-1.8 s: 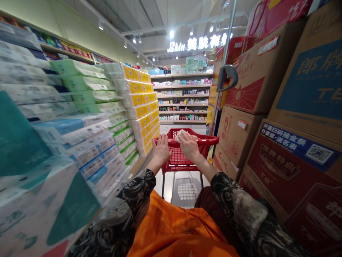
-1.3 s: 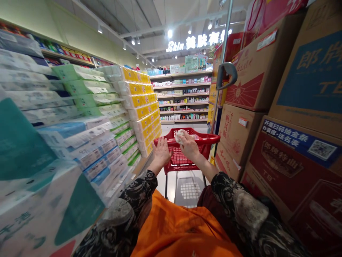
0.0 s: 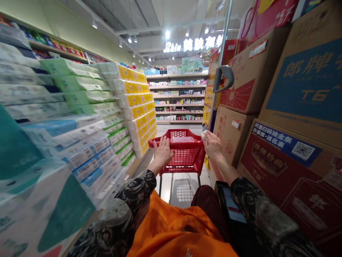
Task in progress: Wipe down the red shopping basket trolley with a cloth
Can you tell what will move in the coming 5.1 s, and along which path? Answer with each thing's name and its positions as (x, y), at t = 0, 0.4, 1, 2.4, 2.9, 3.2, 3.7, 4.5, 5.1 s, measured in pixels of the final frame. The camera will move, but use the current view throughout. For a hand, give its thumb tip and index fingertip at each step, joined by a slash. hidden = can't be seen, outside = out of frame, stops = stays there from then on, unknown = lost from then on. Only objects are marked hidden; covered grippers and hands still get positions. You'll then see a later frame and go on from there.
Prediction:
white cloth: (205, 135) (175, 139) (184, 138) (177, 140) (176, 139) (184, 139) (172, 140) (183, 146) (185, 146)
left hand: (173, 150)/(169, 138) (172, 148)/(172, 134) (184, 142)/(182, 135) (179, 139)/(178, 133) (177, 139)/(176, 133) (184, 139)/(183, 133) (171, 140)/(170, 135) (182, 147)/(182, 139) (182, 148)/(185, 140)
right hand: (205, 140)/(204, 133) (179, 146)/(178, 133) (198, 141)/(198, 135) (194, 142)/(193, 134) (192, 142)/(191, 135) (192, 142)/(191, 136) (193, 144)/(190, 137) (188, 142)/(184, 138) (192, 144)/(190, 141)

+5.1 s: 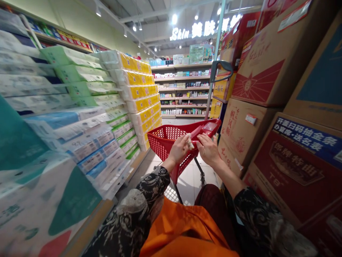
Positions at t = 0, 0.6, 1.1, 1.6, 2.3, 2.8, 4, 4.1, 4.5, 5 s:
white cloth: (190, 143) (200, 144) (192, 146) (179, 150) (179, 147) hidden hidden hidden (186, 137) (223, 118)
left hand: (187, 144)/(190, 135) (199, 145)/(198, 137) (189, 148)/(191, 139) (176, 149)/(180, 141) (179, 147)/(181, 142) (164, 148)/(167, 141) (173, 146)/(175, 141) unknown
right hand: (198, 141)/(195, 137) (207, 143)/(204, 139) (201, 145)/(201, 141) (203, 147)/(202, 139) (197, 145)/(196, 139) (185, 148)/(182, 142) (191, 149)/(187, 142) (191, 149)/(188, 142) (185, 141)/(184, 132) (218, 125)/(216, 116)

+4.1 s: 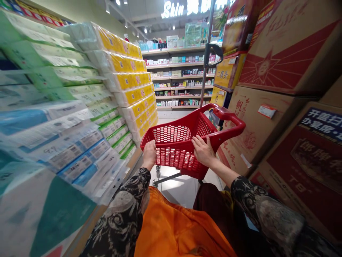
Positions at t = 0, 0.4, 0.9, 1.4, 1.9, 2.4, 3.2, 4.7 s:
red shopping basket trolley: (184, 143) (181, 145) (180, 142) (180, 141) (182, 139) (184, 134) (186, 140) (180, 138)
white cloth: hidden (189, 136) (233, 111) (205, 125) (187, 133) (182, 133) (154, 143) (156, 157)
right hand: (195, 149)/(190, 141) (188, 141)/(186, 130) (226, 121)/(224, 109) (210, 131)/(205, 122) (194, 138)/(189, 132) (184, 135)/(182, 130) (160, 147)/(155, 142) (162, 156)/(160, 150)

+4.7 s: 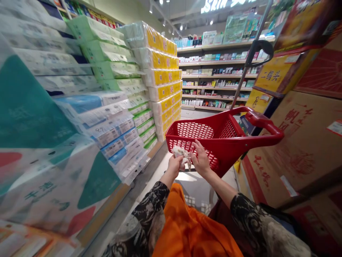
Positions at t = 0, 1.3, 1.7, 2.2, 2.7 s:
red shopping basket trolley: (209, 141) (209, 144) (212, 149) (216, 148) (214, 142)
white cloth: (182, 155) (249, 132) (213, 144) (197, 145) (172, 144)
left hand: (188, 156)/(185, 153) (187, 155)/(186, 142) (186, 157)/(186, 144) (176, 156)/(175, 144) (169, 165)/(169, 150)
right hand: (188, 155)/(186, 148) (247, 138)/(245, 131) (218, 151)/(211, 146) (202, 149)/(195, 146) (174, 152)/(169, 148)

